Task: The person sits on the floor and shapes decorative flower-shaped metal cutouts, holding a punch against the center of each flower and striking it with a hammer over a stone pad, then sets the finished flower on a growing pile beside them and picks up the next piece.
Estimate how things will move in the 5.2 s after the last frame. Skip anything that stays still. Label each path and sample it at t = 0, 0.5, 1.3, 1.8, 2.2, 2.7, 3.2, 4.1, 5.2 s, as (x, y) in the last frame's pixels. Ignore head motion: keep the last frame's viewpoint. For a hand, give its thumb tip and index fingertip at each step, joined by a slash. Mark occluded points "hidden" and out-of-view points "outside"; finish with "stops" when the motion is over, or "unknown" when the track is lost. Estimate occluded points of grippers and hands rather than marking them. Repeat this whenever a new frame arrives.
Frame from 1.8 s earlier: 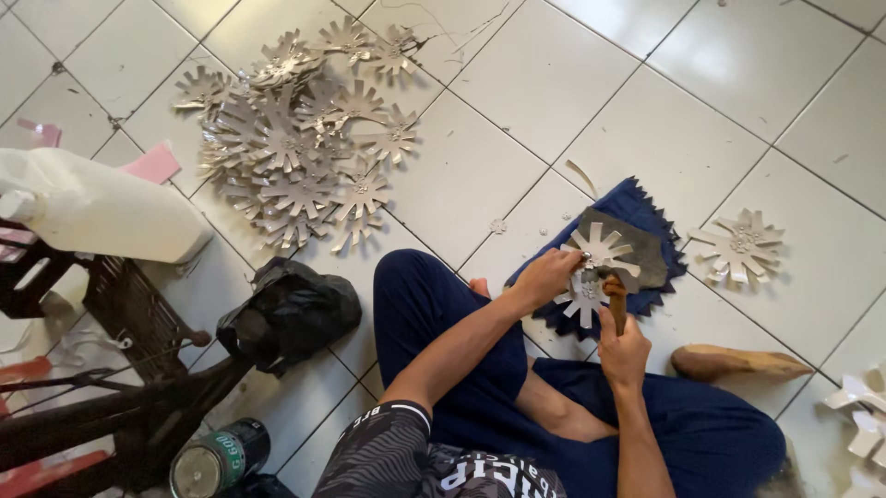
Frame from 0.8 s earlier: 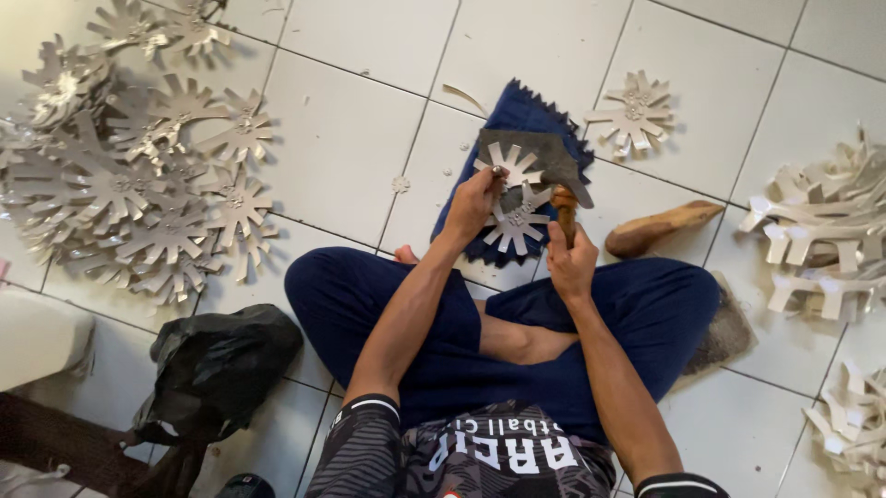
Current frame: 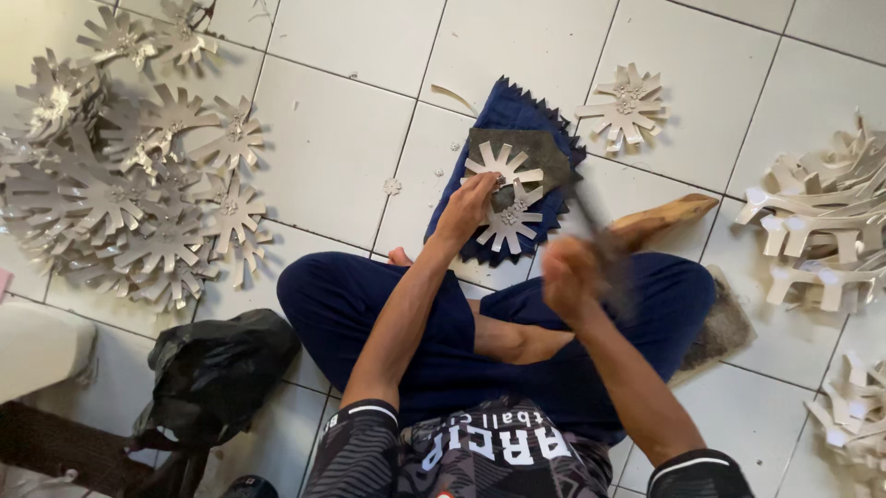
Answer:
claw hammer with wooden handle: (592, 249) (576, 219) (598, 229) (618, 235) (573, 222) (560, 222) (526, 228) stops
small metal punch: (498, 180) (452, 178) (504, 224) (564, 120) (430, 264) hidden hidden hidden (187, 198)
silver flower cutout: (504, 170) (504, 170) (514, 238) (608, 88) (589, 93) stops
silver flower cutout: (508, 221) (508, 221) (520, 295) (680, 170) hidden hidden hidden hidden hidden
silver flower cutout: (233, 212) (233, 212) (233, 212) (233, 212) (172, 259) (114, 305) (121, 244) (156, 189) (442, 259)
silver flower cutout: (248, 253) (248, 253) (248, 253) (248, 253) (213, 256) (181, 259) (158, 261) (200, 223) (243, 230)
silver flower cutout: (233, 136) (233, 136) (233, 136) (233, 136) (233, 136) (233, 136) (233, 136) (211, 156) (222, 177)
silver flower cutout: (173, 118) (173, 118) (173, 118) (173, 118) (173, 118) (173, 118) (173, 118) (261, 187) (236, 222)
left hand: (489, 191)/(499, 172) (469, 185)/(455, 176) (513, 228)/(501, 227) (604, 139)/(565, 139) (449, 270)/(441, 264) (187, 269)/(172, 268) (197, 256)/(178, 256) (124, 201)/(110, 171) (224, 218)/(196, 215)
right hand: (535, 245)/(539, 235) (552, 240)/(560, 248) (578, 246)/(575, 264) (612, 251)/(599, 261) (561, 249)/(589, 236) (516, 258)/(549, 236) (399, 261)/(413, 240) (215, 242)/(205, 214) (472, 244)/(474, 236)

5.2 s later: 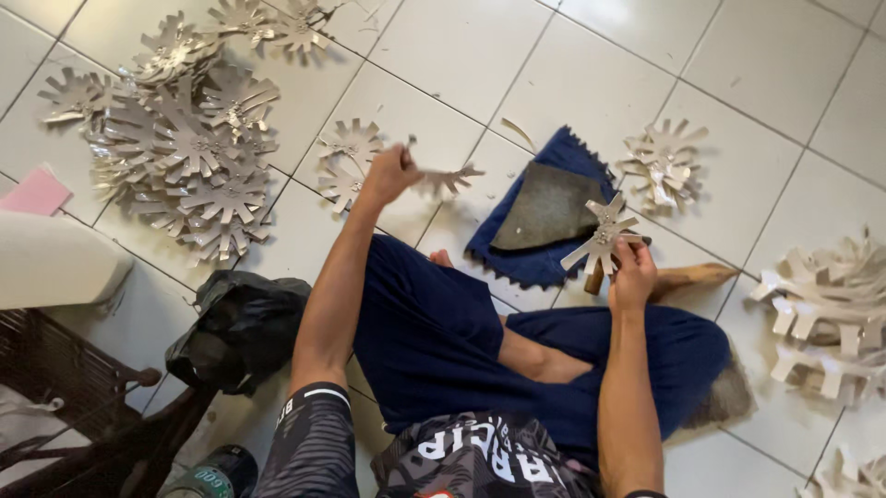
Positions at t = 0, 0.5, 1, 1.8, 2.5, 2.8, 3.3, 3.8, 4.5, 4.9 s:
claw hammer with wooden handle: (601, 266) (601, 266) (601, 266) (601, 266) (621, 257) (629, 256) (615, 269) (618, 266) (614, 257) (622, 262)
small metal punch: (408, 147) (542, 159) (524, 208) (525, 231) (526, 251) (523, 238) (529, 242) (511, 244) (530, 243) (540, 243)
silver flower cutout: (605, 232) (590, 222) (576, 226) (574, 236) (565, 235) stops
silver flower cutout: (446, 180) (547, 217) (558, 236) (546, 263) (552, 267) stops
left hand: (428, 169)/(409, 161) (564, 183)/(545, 172) (547, 229)/(524, 216) (534, 260)/(515, 252) (534, 254)/(523, 257) (533, 246)/(518, 246) (546, 258)/(529, 244) (528, 256)/(515, 252) (569, 235)/(566, 227) (551, 254)/(537, 250)
right hand: (621, 229)/(622, 224) (622, 207)/(623, 203) (592, 232)/(624, 204) (596, 244)/(624, 222) (624, 270)/(664, 250) (644, 267)/(665, 253) (626, 281)/(637, 272) (632, 281)/(643, 267) (624, 266)/(663, 254) (637, 275)/(665, 261)

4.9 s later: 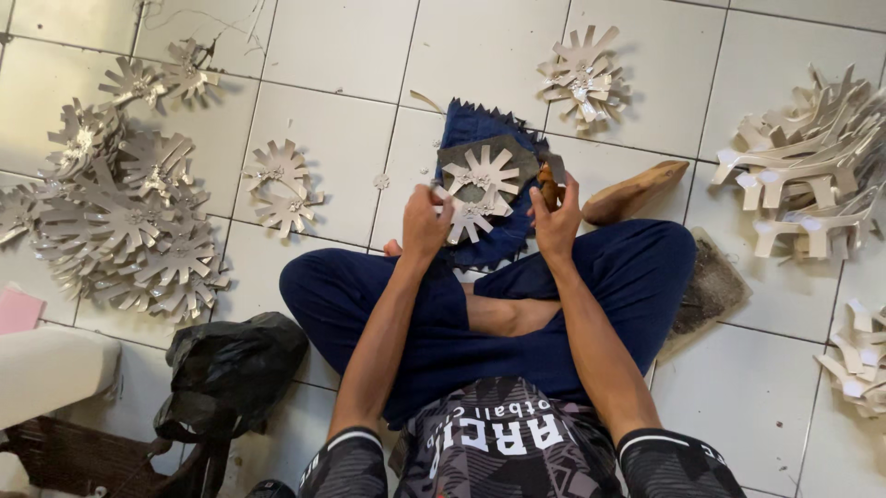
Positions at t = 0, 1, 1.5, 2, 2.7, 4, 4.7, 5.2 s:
claw hammer with wooden handle: (550, 183) (537, 198) (514, 212) (497, 234) (555, 266) (546, 258) (515, 202) (494, 195)
small metal punch: (436, 190) (453, 206) (458, 205) (454, 207) (444, 203) (468, 199) (447, 160) (445, 159)
silver flower cutout: (468, 216) (463, 222) (448, 216) stops
left hand: (450, 196)/(436, 197) (455, 208)/(458, 205) (457, 212)/(460, 205) (454, 214)/(454, 205) (442, 210)/(444, 200) (461, 208)/(468, 195) (445, 166)/(447, 159) (439, 168)/(445, 156)
right hand: (532, 189)/(556, 167) (524, 211)/(524, 211) (501, 227)/(506, 231) (480, 255)/(488, 257) (502, 285)/(496, 263) (503, 265)/(507, 250) (493, 211)/(503, 219) (453, 196)/(465, 189)

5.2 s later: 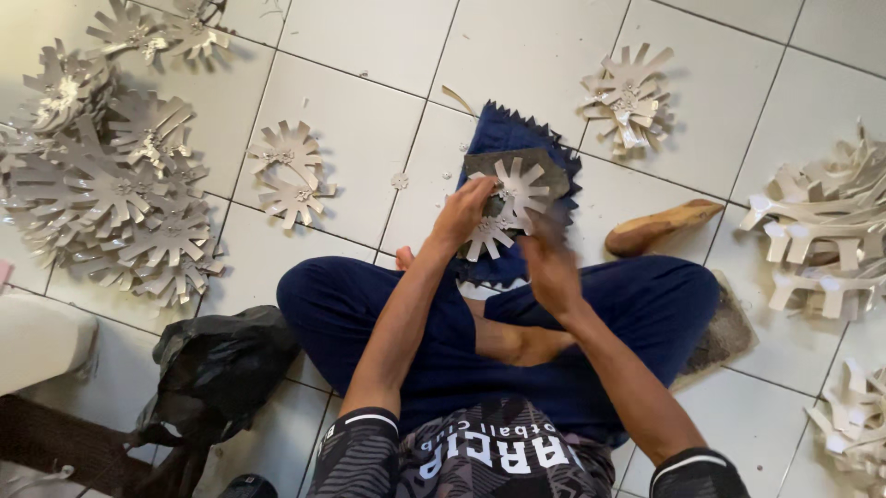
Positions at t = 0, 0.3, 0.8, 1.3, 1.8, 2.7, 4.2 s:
claw hammer with wooden handle: (547, 232) (555, 225) (555, 236) (546, 235) (518, 237) (566, 230) (578, 221)
small metal punch: (496, 184) (477, 174) (486, 187) (499, 200) (493, 200) (488, 194) (539, 95)
silver flower cutout: (519, 190) (519, 190) (519, 190) (519, 190) (519, 190) (519, 190) (609, 78)
silver flower cutout: (487, 232) (487, 232) (487, 232) (487, 232) (487, 232) (487, 232) (627, 103)
left hand: (488, 191)/(496, 180) (479, 183)/(481, 176) (487, 202)/(487, 193) (495, 209)/(500, 198) (485, 213)/(498, 195) (483, 206)/(489, 194) (590, 106)/(546, 119)
right hand: (515, 238)/(523, 228) (541, 243)/(544, 253) (545, 254)/(546, 269) (535, 254)/(539, 266) (515, 266)/(529, 267) (553, 255)/(561, 263) (581, 247)/(605, 242)

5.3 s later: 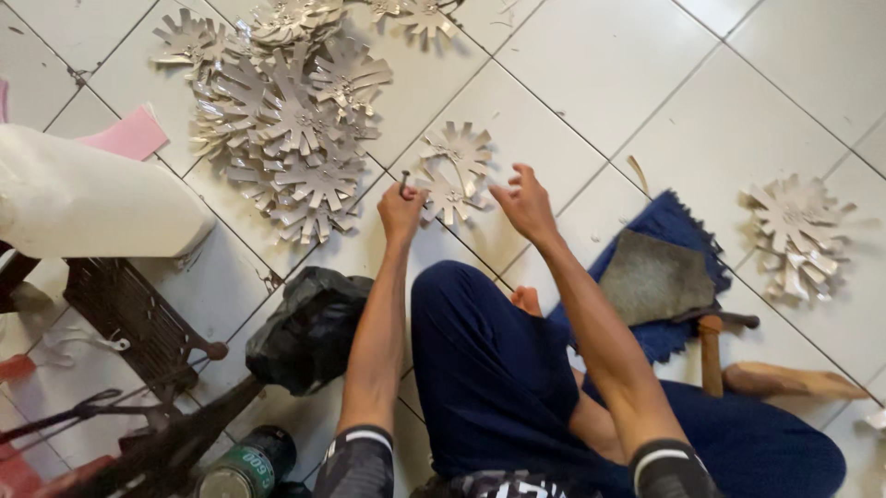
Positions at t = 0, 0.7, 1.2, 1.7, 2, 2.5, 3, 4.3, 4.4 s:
claw hammer with wooden handle: (712, 339) (712, 339) (712, 339) (712, 339) (701, 346) (706, 372) (735, 486) (679, 369) (680, 368)
small metal punch: (404, 183) (454, 180) (598, 317) (608, 318) (647, 342) (636, 343) (642, 345) (658, 331) (659, 332)
silver flower cutout: (458, 149) (698, 240) (704, 361) (839, 449) stops
silver flower cutout: (450, 195) (489, 190) (612, 335) (629, 352) (649, 368) (643, 354) (641, 346) (659, 349) (654, 347)
left hand: (427, 184)/(414, 190) (472, 189)/(462, 198) (612, 326)/(599, 332) (626, 330)/(607, 325) (641, 350)/(645, 345) (632, 351)/(641, 345) (631, 352)/(645, 344) (658, 350)/(657, 335) (642, 365)/(649, 336)
right hand: (486, 182)/(512, 156) (718, 259)/(720, 247) (702, 352)/(704, 341) (734, 370)/(762, 365) (719, 379)/(738, 382) (735, 424)/(723, 418) outside (700, 412)/(692, 420) (703, 412)/(692, 419)

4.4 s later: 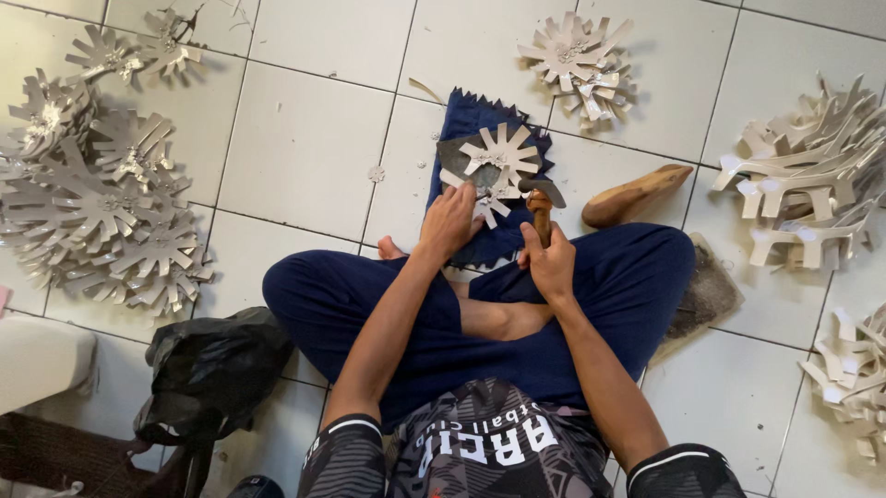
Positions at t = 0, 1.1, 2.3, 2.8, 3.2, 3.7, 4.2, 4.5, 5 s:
claw hammer with wooden handle: (540, 208) (532, 211) (550, 206) (541, 207) (541, 209) (537, 211) (596, 218) (498, 206) (543, 198)
small metal punch: (474, 183) (478, 185) (457, 160) (441, 177) (439, 172) (452, 165) (459, 165) (459, 173) (477, 149)
silver flower cutout: (501, 154) (501, 154) (501, 154) (501, 154) (484, 169) (487, 160) stops
silver flower cutout: (480, 198) (462, 202) (476, 199) (465, 221) stops
left hand: (483, 219)/(472, 191) (479, 195)/(481, 186) (483, 177)/(464, 166) (456, 186)/(441, 185) (451, 179)/(442, 175) (455, 171)/(459, 165) (456, 176)/(461, 162) (457, 175)/(463, 160) (476, 156)/(479, 148)
right hand: (524, 224)/(529, 236) (518, 229)/(524, 240) (533, 224)/(533, 239) (527, 226)/(531, 245) (526, 227)/(531, 247) (521, 227)/(528, 246) (543, 234)/(534, 232) (483, 216)/(494, 218) (528, 203)/(528, 222)

